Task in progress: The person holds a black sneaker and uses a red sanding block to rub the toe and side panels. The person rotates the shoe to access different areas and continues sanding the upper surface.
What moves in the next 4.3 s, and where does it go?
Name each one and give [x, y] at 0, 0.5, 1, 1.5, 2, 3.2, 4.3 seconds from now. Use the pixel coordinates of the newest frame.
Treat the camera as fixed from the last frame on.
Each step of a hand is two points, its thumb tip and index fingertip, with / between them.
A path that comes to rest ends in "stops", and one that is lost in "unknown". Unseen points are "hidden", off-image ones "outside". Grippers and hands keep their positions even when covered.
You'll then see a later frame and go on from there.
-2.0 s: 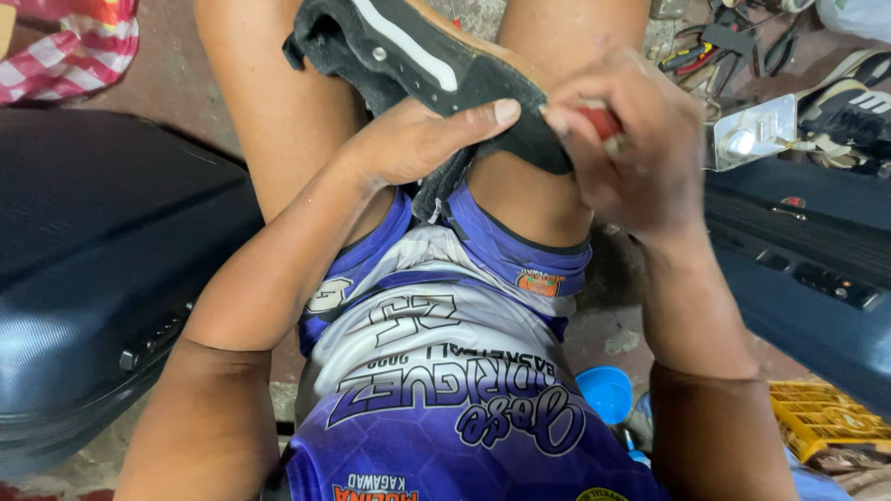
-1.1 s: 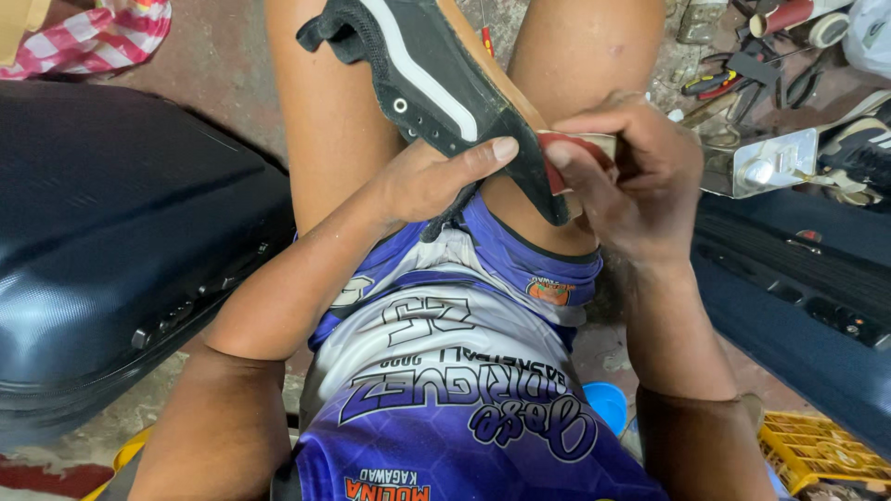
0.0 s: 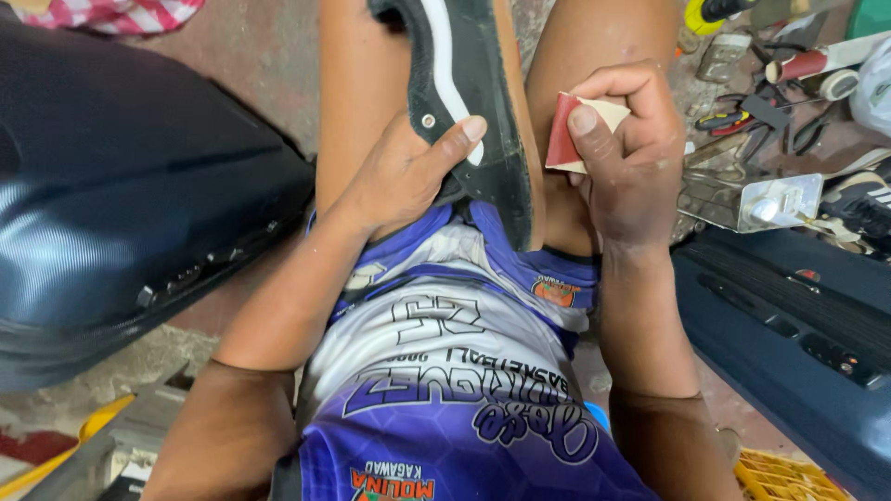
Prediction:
black sneaker with white stripe and gum sole: [471, 97] [483, 104] [508, 97] [542, 78] [585, 11] outside outside
folded red sandpaper: [578, 132] [531, 130] [661, 90] [659, 174] [744, 145] [686, 82] [683, 46]
left hand: [470, 126]/[491, 122] [479, 126]/[504, 119] [498, 66]/[505, 90] [566, 54]/[575, 87] [614, 57]/[634, 55] [630, 81]/[639, 55] [616, 81]/[627, 52]
right hand: [575, 110]/[584, 105] [524, 104]/[530, 93] [672, 74]/[669, 70] [689, 155]/[685, 150] [744, 138]/[773, 123] [678, 53]/[688, 46] [670, 12]/[677, 10]

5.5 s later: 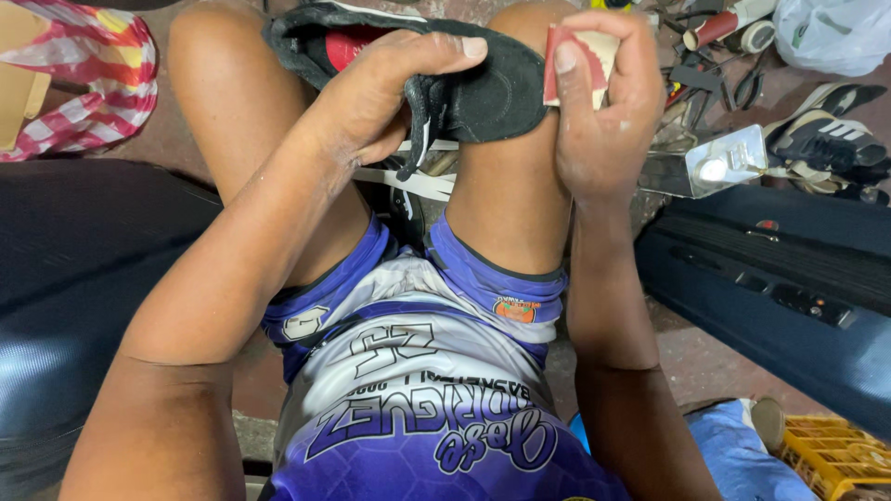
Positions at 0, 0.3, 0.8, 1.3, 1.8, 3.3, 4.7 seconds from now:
folded red sandpaper: [579, 67] [602, 51] [570, 66] [603, 18] [557, 87] [618, 73] outside
left hand: [465, 48]/[498, 65] [445, 22]/[491, 45] [431, 15]/[474, 41] [422, 17]/[473, 37] [408, 22]/[481, 40] [392, 22]/[459, 46] [401, 19]/[471, 36]
right hand: [561, 50]/[569, 45] [591, 39]/[601, 29] [558, 46]/[567, 37] outside [546, 71]/[565, 61] [594, 87]/[600, 60] outside

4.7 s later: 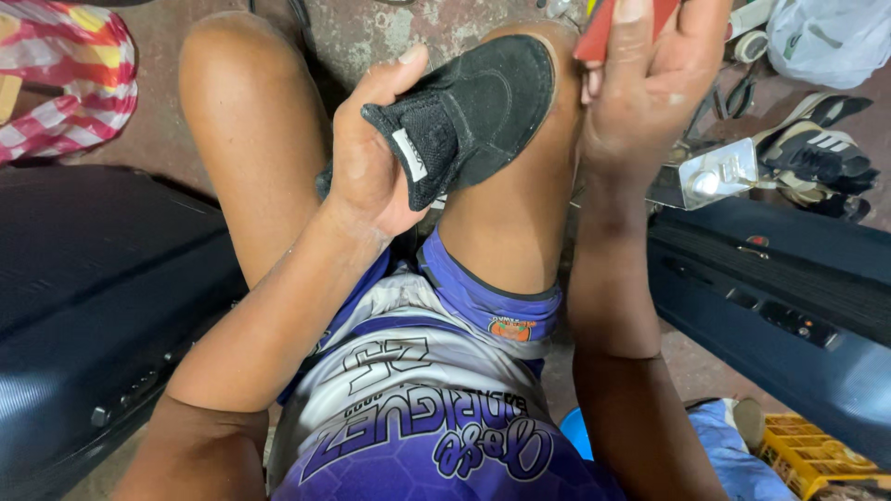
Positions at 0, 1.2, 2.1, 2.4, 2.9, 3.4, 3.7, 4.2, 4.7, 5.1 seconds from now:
black sneaker with white stripe and gum sole: [462, 118] [450, 117] [437, 119] [446, 100] [425, 89] [395, 60] [381, 52] [375, 63] [376, 77] [396, 90]
folded red sandpaper: [620, 28] [600, 102] [663, 73] [639, 83] [601, 74] [605, 81] [629, 89] [622, 75] [693, 101] [529, 85]
left hand: [408, 53]/[480, 71] [388, 50]/[476, 73] [362, 38]/[456, 61] [357, 17]/[463, 37] [370, 41]/[456, 40] [426, 107]/[477, 101] [429, 124]/[468, 87] [429, 136]/[467, 77] [494, 183]/[503, 142] [503, 237]/[498, 175]
right hand: [626, 4]/outside [587, 100]/[601, 80] [701, 49]/[699, 30] [588, 85]/[635, 36] [524, 101]/[593, 28] [589, 92]/[616, 34] [624, 77]/[643, 47] [612, 76]/[652, 17] [652, 104]/[695, 61] [527, 109]/[512, 28]

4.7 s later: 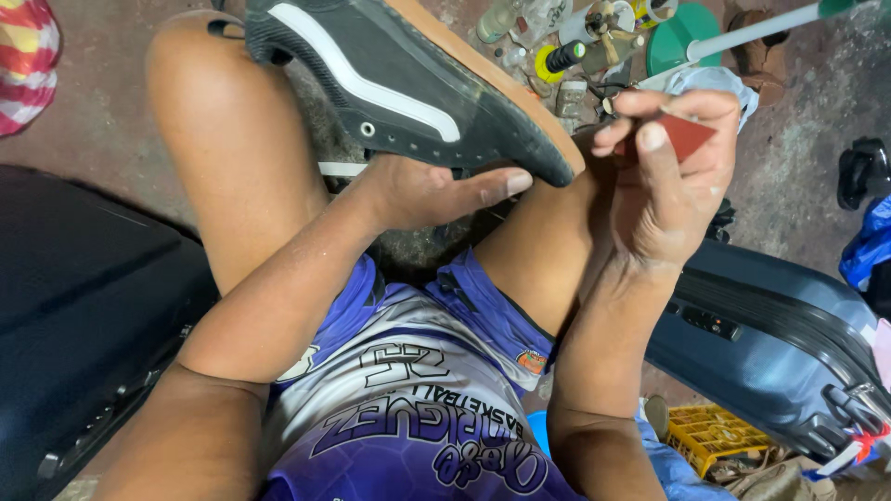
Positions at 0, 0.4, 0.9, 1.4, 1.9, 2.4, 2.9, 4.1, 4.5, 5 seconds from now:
black sneaker with white stripe and gum sole: [418, 86] [448, 101] [495, 61] [461, 42] [481, 86] [507, 83] [511, 91] [507, 81] [508, 80] [518, 88]
folded red sandpaper: [675, 136] [556, 110] [566, 110] [586, 101] [672, 164] [633, 194] [621, 187] [546, 132] [555, 127] [572, 95]
left hand: [520, 190]/[524, 156] [535, 235]/[531, 183] [504, 113]/[495, 67] [448, 39]/[459, 1] [480, 69]/[492, 49] [508, 79]/[516, 43] [512, 114]/[511, 97] [509, 101]/[519, 79] [512, 101]/[523, 83] [519, 113]/[530, 96]
right hand: [649, 136]/[674, 107] [568, 130]/[534, 61] [538, 107]/[539, 75] [573, 95]/[578, 72] [684, 164]/[687, 157] [628, 202]/[637, 187] [597, 186]/[652, 148] [538, 102]/[558, 88] [547, 100]/[569, 82] [563, 103]/[583, 90]

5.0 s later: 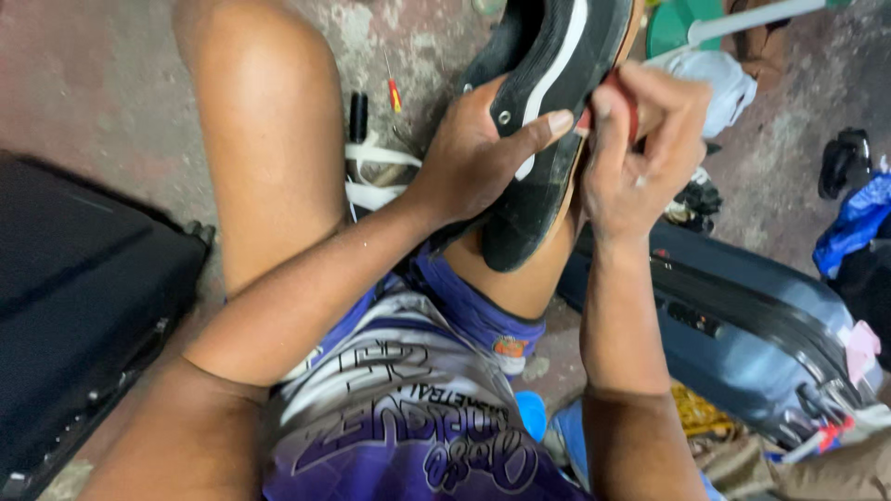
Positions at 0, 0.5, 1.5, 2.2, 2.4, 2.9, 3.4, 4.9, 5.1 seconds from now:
black sneaker with white stripe and gum sole: [560, 97] [554, 90] [549, 85] [547, 80] [551, 86] [549, 84] [549, 87] [539, 98] [535, 93]
folded red sandpaper: [613, 111] [594, 144] [567, 147] [592, 117] [584, 144] [573, 147] [653, 118] [689, 122] [636, 131]
left hand: [561, 126]/[568, 106] [554, 115]/[561, 95] [551, 114]/[562, 88] [555, 110]/[566, 87] [554, 109]/[567, 82] [560, 104]/[572, 80] [563, 115]/[574, 79] [542, 83]/[561, 69] [529, 80]/[552, 73]
right hand: [602, 118]/[625, 107] [581, 116]/[603, 108] [570, 119]/[591, 111] [581, 113]/[606, 98] [571, 126]/[593, 111] [579, 121]/[602, 113] [645, 108]/[656, 107] [706, 126]/[718, 96] [651, 108]/[660, 92]

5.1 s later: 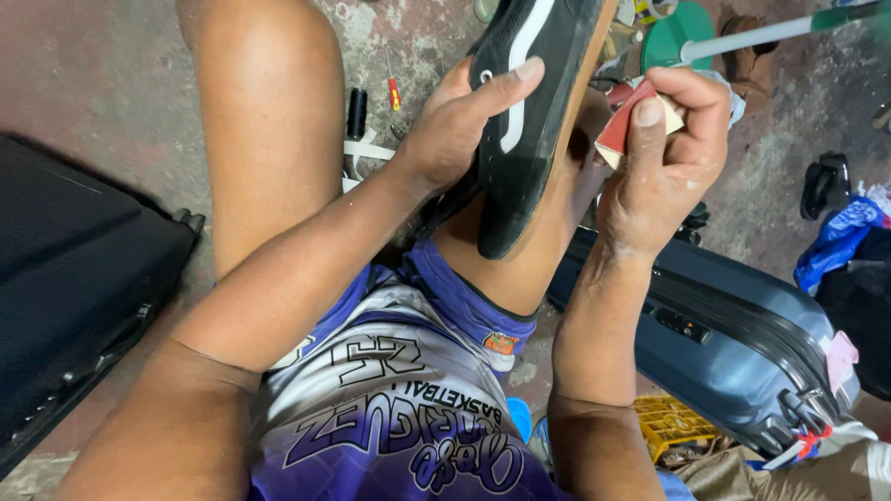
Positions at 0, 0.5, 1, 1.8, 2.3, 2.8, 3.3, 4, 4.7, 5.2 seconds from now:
black sneaker with white stripe and gum sole: [536, 84] [524, 95] [527, 93] [537, 101] [525, 113] [527, 62] [512, 98] [535, 66] [483, 19] [497, 76]
folded red sandpaper: [635, 122] [572, 95] [557, 136] [652, 116] [576, 142] [578, 142] [602, 191] [639, 161] [638, 166] [595, 128]
left hand: [531, 69]/[553, 64] [527, 73]/[551, 75] [524, 65]/[543, 59] [527, 83]/[545, 34] [515, 90]/[527, 38] [529, 124]/[555, 53] [516, 125]/[532, 81] [545, 126]/[552, 93] [531, 111]/[521, 94] [518, 54]/[520, 75]
right hand: [651, 99]/[659, 85] [587, 78]/[598, 59] [552, 102]/[562, 88] [661, 104]/[678, 82] [581, 117]/[593, 101] [534, 141]/[598, 27] [618, 147]/[610, 121] [635, 141]/[646, 140] [633, 160]/[632, 154] [602, 89]/[600, 111]

